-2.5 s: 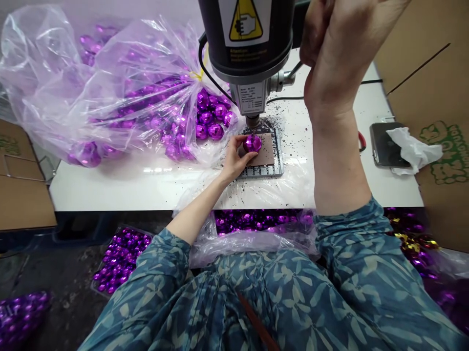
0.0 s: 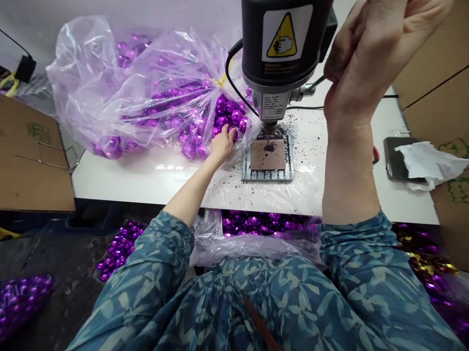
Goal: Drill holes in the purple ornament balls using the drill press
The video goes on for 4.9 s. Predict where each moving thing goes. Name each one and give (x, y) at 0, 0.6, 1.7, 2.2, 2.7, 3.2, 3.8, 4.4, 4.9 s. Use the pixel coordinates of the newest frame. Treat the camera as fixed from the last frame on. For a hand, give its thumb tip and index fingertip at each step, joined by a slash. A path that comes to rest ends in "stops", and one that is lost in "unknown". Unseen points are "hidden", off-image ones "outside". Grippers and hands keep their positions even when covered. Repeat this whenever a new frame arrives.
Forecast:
drill press feed lever: (318, 82) (319, 84) (322, 89) (316, 98) (318, 92) (318, 82) (318, 82) (320, 84) (319, 86)
purple ornament ball: (231, 135) (257, 151) (266, 150) (267, 150) (268, 149) hidden hidden hidden hidden
purple ornament ball: (243, 125) (243, 125) (243, 125) (243, 125) (243, 125) (243, 125) (238, 120) (262, 147) (268, 151)
left hand: (236, 127)/(232, 126) (250, 147)/(251, 140) (273, 160)/(263, 143) (273, 160)/(263, 144) (274, 158)/(264, 143) (255, 193)/(254, 190) (245, 117)/(236, 114) (265, 150)/(254, 142) (274, 160)/(264, 143)
right hand: outside/(366, 34) outside/(359, 25) (381, 16)/(342, 80) (346, 86)/(333, 119) (361, 65)/(335, 109) outside/(363, 32) outside/(368, 37) outside/(343, 56) outside/(356, 50)

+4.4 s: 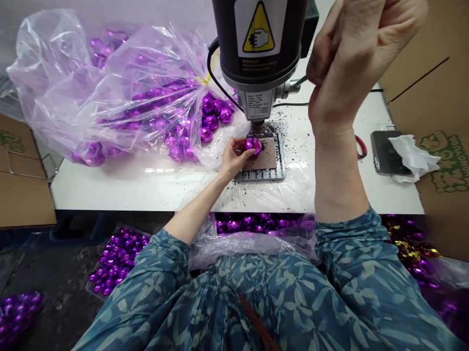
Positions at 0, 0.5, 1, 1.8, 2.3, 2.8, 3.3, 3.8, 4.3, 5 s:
drill press feed lever: (303, 80) (303, 82) (302, 90) (301, 87) (300, 78) (301, 79) (304, 81) (303, 80) (302, 85) (298, 94)
purple ornament ball: hidden hidden hidden hidden hidden (219, 128) (249, 148) (255, 147) stops
left hand: (256, 149)/(245, 141) (265, 159)/(255, 142) (265, 157)/(254, 143) (264, 155)/(254, 142) (239, 174)/(244, 170) (219, 130)/(216, 119) (251, 153)/(242, 139) (260, 154)/(249, 141) (263, 159)/(255, 142) (263, 158)/(255, 142)
right hand: outside/(325, 49) outside/(338, 42) (352, 38)/(329, 100) (337, 28)/(323, 98) outside/(339, 25) outside/(335, 35) outside/(329, 39) outside/(345, 23) outside/(331, 56) (325, 89)/(323, 121)

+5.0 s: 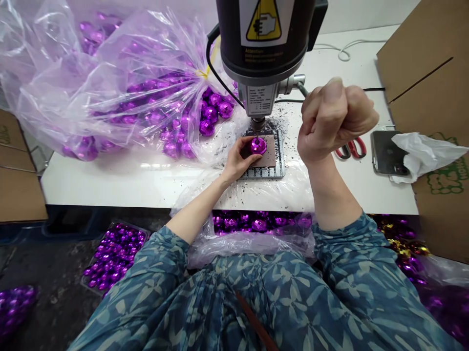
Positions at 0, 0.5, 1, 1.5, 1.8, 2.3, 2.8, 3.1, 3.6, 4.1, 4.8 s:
drill press feed lever: (303, 90) (302, 95) (306, 72) (307, 72) (307, 72) (307, 74) (307, 75) (308, 76) (307, 87) (304, 92) (307, 77)
purple ornament ball: (258, 146) (258, 146) (257, 209) hidden hidden hidden hidden hidden hidden hidden hidden
purple ornament ball: (207, 128) (207, 128) (207, 128) (207, 127) (214, 122) (245, 149) (253, 146) (258, 146) (258, 146) (258, 146) (254, 188)
left hand: (263, 156)/(255, 139) (263, 156)/(255, 139) (263, 219)/(261, 202) (215, 124)/(212, 116) (211, 119)/(216, 113) (249, 151)/(242, 139) (258, 151)/(249, 138) (263, 153)/(254, 137) (264, 153)/(254, 137) (264, 153)/(254, 138) (262, 194)/(253, 181)
right hand: (333, 85)/(326, 119) (320, 103)/(317, 131) outside outside/(353, 3) unknown

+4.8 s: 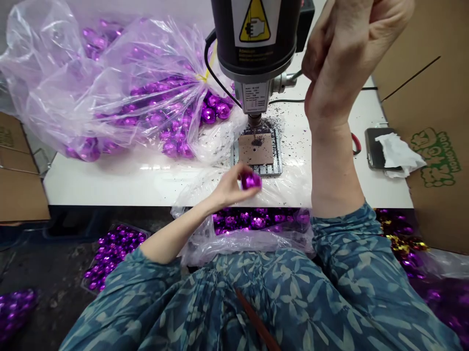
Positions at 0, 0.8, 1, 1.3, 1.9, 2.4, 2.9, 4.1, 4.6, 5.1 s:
drill press feed lever: (298, 74) (298, 71) (298, 71) (298, 74) (300, 75) (300, 75) (298, 86) (299, 67) (297, 69) (298, 72)
purple ornament ball: hidden (223, 107) (221, 112) (242, 142) (253, 141) (256, 143) (256, 144) hidden hidden hidden
purple ornament ball: hidden hidden hidden (212, 118) (212, 118) (212, 118) (212, 118) (212, 118) (222, 122) (245, 141)
left hand: (261, 190)/(252, 179) (232, 116)/(228, 102) (223, 112)/(220, 104) (240, 142)/(236, 136) (257, 149)/(249, 134) (262, 150)/(252, 138) (261, 150)/(252, 138) (225, 140)/(228, 138) (223, 120)/(219, 111) (242, 140)/(241, 131)
right hand: outside/(321, 38) outside/(326, 42) outside/(326, 36) outside/(328, 33) outside/(330, 37) outside/(332, 46) (328, 65)/(321, 110) outside/(337, 19) outside/(339, 8) outside/(324, 38)

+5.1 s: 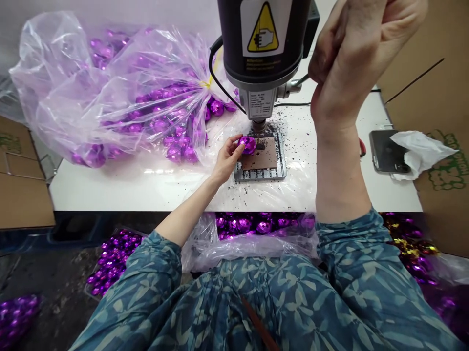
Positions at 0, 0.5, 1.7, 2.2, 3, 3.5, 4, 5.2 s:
drill press feed lever: (303, 79) (305, 80) (301, 96) (302, 82) (301, 77) (303, 76) (302, 81) (300, 91)
purple ornament ball: (248, 145) (257, 146) (259, 149) (253, 151) hidden hidden hidden hidden
purple ornament ball: (217, 107) (217, 107) (217, 107) (217, 107) (215, 108) (219, 114) (246, 148) (259, 149)
left hand: (244, 145)/(243, 135) (260, 155)/(252, 138) (264, 158)/(256, 142) (259, 159)/(249, 145) (219, 120)/(225, 112) (219, 107)/(218, 105) (247, 150)/(242, 138) (264, 157)/(256, 142)
right hand: outside/(329, 46) outside/(336, 38) (325, 98)/(319, 124) outside/(354, 28) outside/(347, 33) outside/(345, 41) outside/(349, 42) (345, 59)/(327, 107)

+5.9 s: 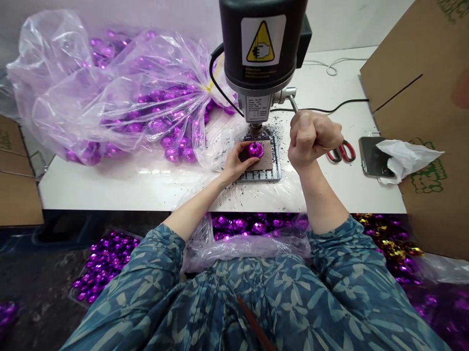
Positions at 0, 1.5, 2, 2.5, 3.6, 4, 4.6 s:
drill press feed lever: (295, 105) (298, 81) (299, 84) (298, 85) (295, 99) (295, 96) (299, 83)
purple ornament ball: hidden (227, 109) (224, 137) (248, 148) (256, 151) (256, 150) (239, 223)
left hand: (260, 159)/(252, 145) (238, 111)/(235, 105) (218, 128)/(222, 126) (252, 154)/(244, 144) (261, 159)/(252, 144) (261, 159)/(252, 144) (241, 237)/(250, 222)
right hand: (305, 117)/(307, 138) outside/(347, 27) outside/(343, 26) outside/(338, 27) (324, 86)/(319, 123) (334, 53)/(320, 114) outside/(340, 19)

